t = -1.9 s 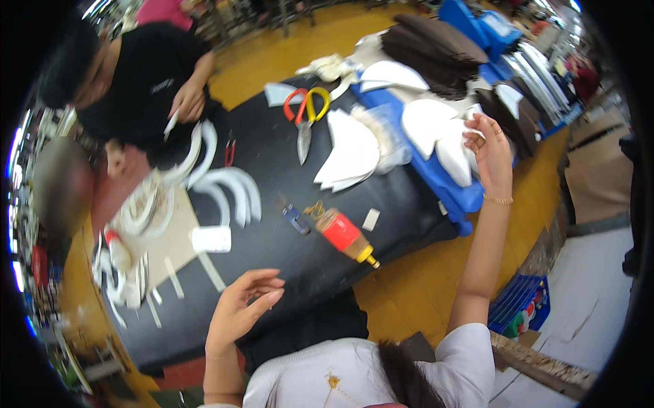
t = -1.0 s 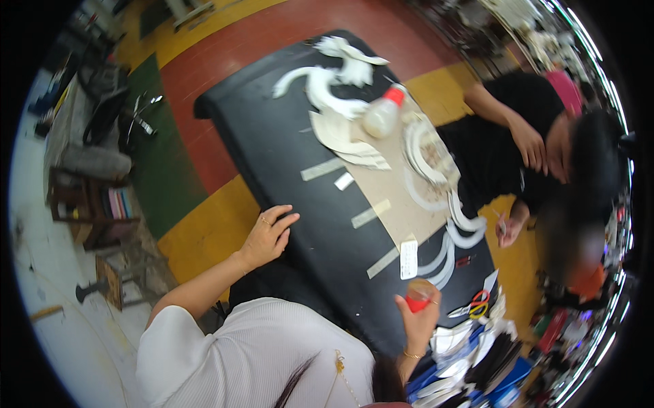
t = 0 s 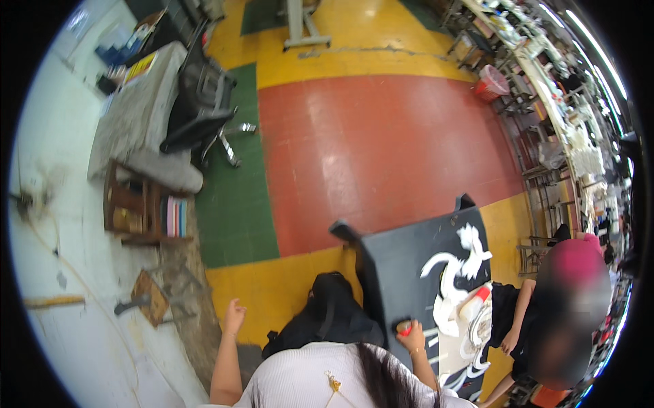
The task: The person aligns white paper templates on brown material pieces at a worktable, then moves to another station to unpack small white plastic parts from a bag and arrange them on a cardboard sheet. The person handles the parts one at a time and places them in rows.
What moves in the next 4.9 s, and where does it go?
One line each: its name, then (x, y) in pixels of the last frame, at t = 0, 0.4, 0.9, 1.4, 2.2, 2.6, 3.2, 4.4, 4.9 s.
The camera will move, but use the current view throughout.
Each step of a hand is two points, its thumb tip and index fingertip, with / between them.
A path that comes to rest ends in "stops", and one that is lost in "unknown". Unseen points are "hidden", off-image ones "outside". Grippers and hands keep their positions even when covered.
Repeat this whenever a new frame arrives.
amber glue bottle with red label and yellow nozzle: (405, 328) (389, 269) (366, 195) (400, 111) (436, 72) (468, 61) (484, 56) (516, 49) (519, 51)
left hand: (243, 309)/(237, 298) (234, 245)/(231, 241) (269, 135)/(267, 133) (314, 79)/(312, 80) (406, 29)/(404, 30) (427, 32)/(420, 32) (450, 25)/(446, 25) (481, 32)/(477, 31) (498, 32)/(501, 34)
right hand: (397, 336)/(411, 324) (397, 335)/(397, 333) (356, 196)/(374, 206) (391, 113)/(403, 120) (433, 72)/(437, 80) (464, 61)/(470, 67) (480, 55)/(486, 62) (513, 51)/(517, 51) (490, 48)/(490, 49)

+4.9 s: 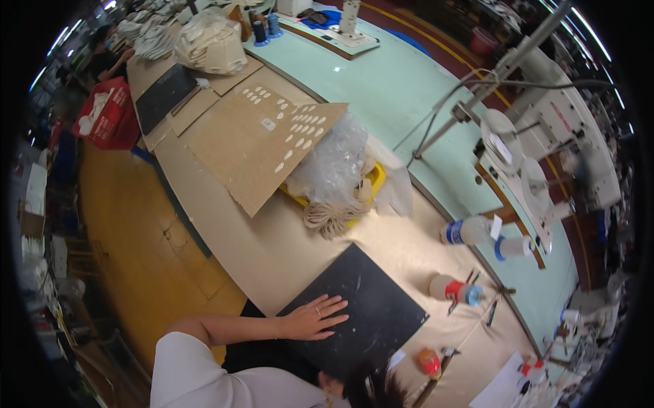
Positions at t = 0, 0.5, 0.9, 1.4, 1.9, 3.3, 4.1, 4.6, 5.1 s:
clear plastic bag of small white parts: hidden hidden hidden hidden hidden (375, 295) (388, 282) (381, 300) (346, 343)
clear plastic bag with a small clump of white parts: (332, 163) (332, 163) (332, 163) (332, 163) (332, 163) (488, 263) (374, 202) stops
left hand: (333, 333)/(348, 317) (332, 334)/(346, 315) (332, 333)/(346, 315) (341, 323)/(353, 307) (247, 212)/(265, 213) (392, 235)/(423, 212) (319, 263)/(322, 241) (358, 271)/(361, 255) (337, 332)/(354, 315)
right hand: (331, 363)/(333, 356) (338, 351)/(341, 344) (338, 350)/(343, 343) (335, 345)/(342, 339) (327, 375)/(334, 368) (369, 353)/(401, 331) (387, 318)/(395, 305) (359, 328)/(366, 324) (350, 337)/(368, 326)

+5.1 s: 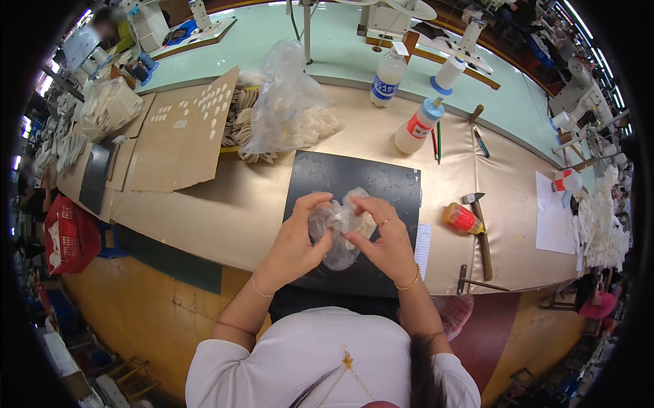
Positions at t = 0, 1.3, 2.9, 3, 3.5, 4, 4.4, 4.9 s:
clear plastic bag of small white parts: (342, 230) (380, 250) (372, 245) (368, 244) (352, 234) (380, 206) (355, 216) (354, 214)
left hand: (330, 232)/(328, 195) (336, 241)/(335, 229) (363, 253)/(353, 241) (352, 243)/(342, 237) (347, 241)/(338, 230) (356, 191)/(357, 175) (336, 266)/(324, 262) (323, 251)/(320, 242)
right hand: (349, 232)/(353, 202) (356, 251)/(364, 239) (375, 257)/(399, 246) (381, 255)/(409, 244) (371, 240)/(383, 221) (415, 181)/(419, 170) (375, 245)/(388, 225) (369, 251)/(385, 246)

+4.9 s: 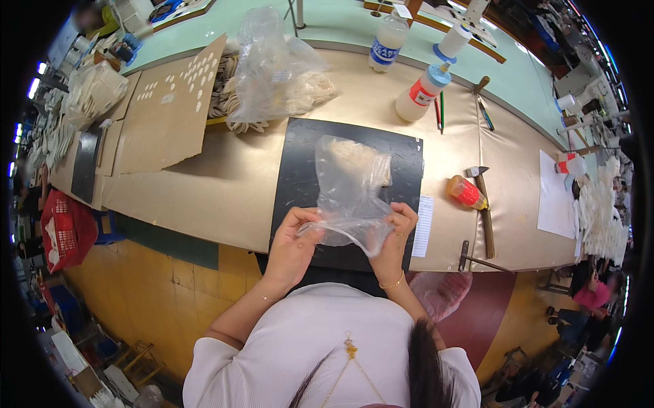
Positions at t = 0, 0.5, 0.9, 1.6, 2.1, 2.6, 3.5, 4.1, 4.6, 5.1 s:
clear plastic bag of small white parts: (354, 186) (349, 189) (353, 199) (358, 196) (356, 202) stops
clear plastic bag with a small clump of white parts: (281, 76) (281, 76) (281, 76) (281, 76) (281, 76) (280, 69) outside (181, 42) (170, 60) (170, 60)
cardboard sheet with rows of white parts: (171, 110) (171, 110) (171, 110) (171, 110) (171, 110) (162, 109) (164, 170) (153, 167) stops
bundle of beige fabric pieces: hidden hidden hidden hidden hidden (244, 109) (244, 109) (244, 109) (247, 103) (333, 48)
bundle of beige fabric pieces: hidden hidden hidden hidden hidden hidden (212, 103) (212, 103) (216, 97) (205, 85)
left hand: (321, 226)/(317, 215) (305, 198)/(316, 194) (331, 197)/(327, 195) (316, 176)/(329, 178) (251, 160)/(257, 155) (183, 159)/(181, 148) (161, 252)/(157, 241) (196, 174)/(192, 164) (229, 109)/(218, 94) (207, 92)/(203, 75)
right hand: (370, 225)/(387, 219) (371, 229)/(367, 223) (398, 182)/(387, 183) (400, 171)/(391, 173) (372, 172)/(382, 150) (280, 78)/(271, 57) outside (183, 25)/(193, 5) (269, 109)/(258, 88) (312, 78)/(320, 42)

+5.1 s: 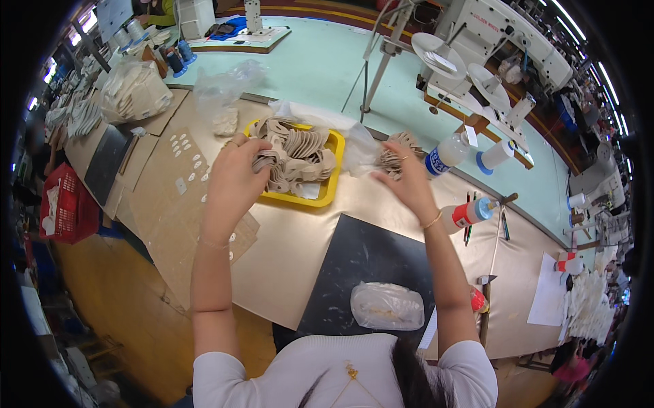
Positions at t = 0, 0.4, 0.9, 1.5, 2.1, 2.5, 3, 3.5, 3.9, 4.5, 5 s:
bundle of beige fabric pieces: (268, 163) (379, 156) (364, 135) (364, 135) hidden hidden hidden hidden hidden hidden hidden
bundle of beige fabric pieces: (307, 168) (307, 168) (310, 172) (391, 142) hidden hidden hidden hidden hidden hidden hidden
bundle of beige fabric pieces: (306, 142) (306, 142) (306, 142) (307, 143) (390, 123) (375, 124) stops
bundle of beige fabric pieces: (272, 130) (272, 130) (272, 130) (272, 130) (272, 130) (272, 130) (278, 113) (422, 209) (412, 221) (396, 184) (396, 184)
bundle of beige fabric pieces: (258, 152) (258, 152) (258, 152) (258, 152) (258, 152) (258, 152) (270, 150) (332, 121) (416, 154) (413, 139) (413, 139)
bunch of white paper labels: (308, 190) (308, 190) (308, 190) (308, 190) (308, 190) (308, 190) (308, 190) (308, 190) (308, 190) (294, 185) (302, 187)
left hand: (269, 172)/(267, 150) (311, 163)/(304, 135) (301, 189)/(296, 172) (299, 148)/(288, 130) (366, 123)/(380, 108) (321, 146)/(323, 118) (261, 159)/(246, 152) (317, 114)/(310, 98) (414, 138)/(421, 122) (276, 171)/(267, 163) (282, 150)/(273, 140)
right hand: (369, 179)/(384, 142) (363, 174)/(395, 138) (328, 188)/(340, 148) (376, 161)/(388, 147) (388, 200)/(392, 184) (348, 167)/(349, 147) (284, 118)/(290, 104) (432, 206)/(429, 199) (423, 222)/(424, 214) (359, 219)/(361, 209) (345, 213)/(344, 205)

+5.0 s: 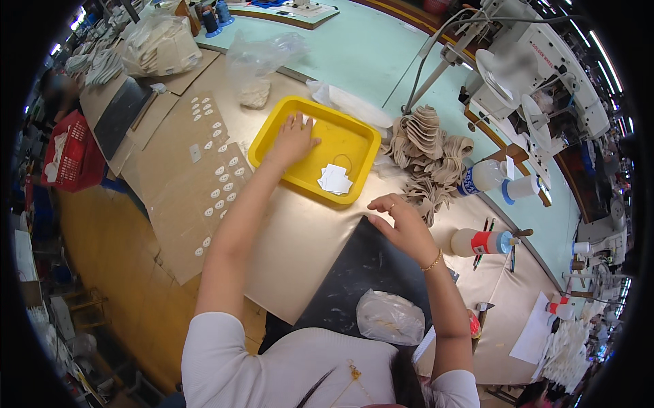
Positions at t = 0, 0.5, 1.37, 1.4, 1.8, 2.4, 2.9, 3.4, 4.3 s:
clear plastic bag of small white parts: (390, 317) (390, 317) (393, 309) (392, 305) (386, 299) (383, 295) (387, 299) stops
clear plastic bag with a small clump of white parts: (257, 69) (257, 69) (257, 69) (257, 69) (257, 69) (257, 69) (257, 69) (262, 57) (315, 249)
small white paper label: (308, 120) (349, 171) hidden hidden hidden hidden hidden hidden hidden
left hand: (316, 134)/(309, 121) (341, 180)/(336, 159) (356, 307)/(386, 302) (356, 305)/(383, 298) (363, 276)/(363, 272) (356, 259)/(365, 264) (297, 153)/(278, 123) (253, 38)/(248, 33) (225, 247)/(218, 216)
right hand: (374, 218)/(374, 208) (414, 274)/(420, 250) (419, 302)/(421, 293) (416, 300)/(422, 290) (396, 318)/(417, 304) (414, 299)/(409, 298) (429, 297)/(435, 287) (429, 283)/(434, 274) (350, 283)/(353, 249)

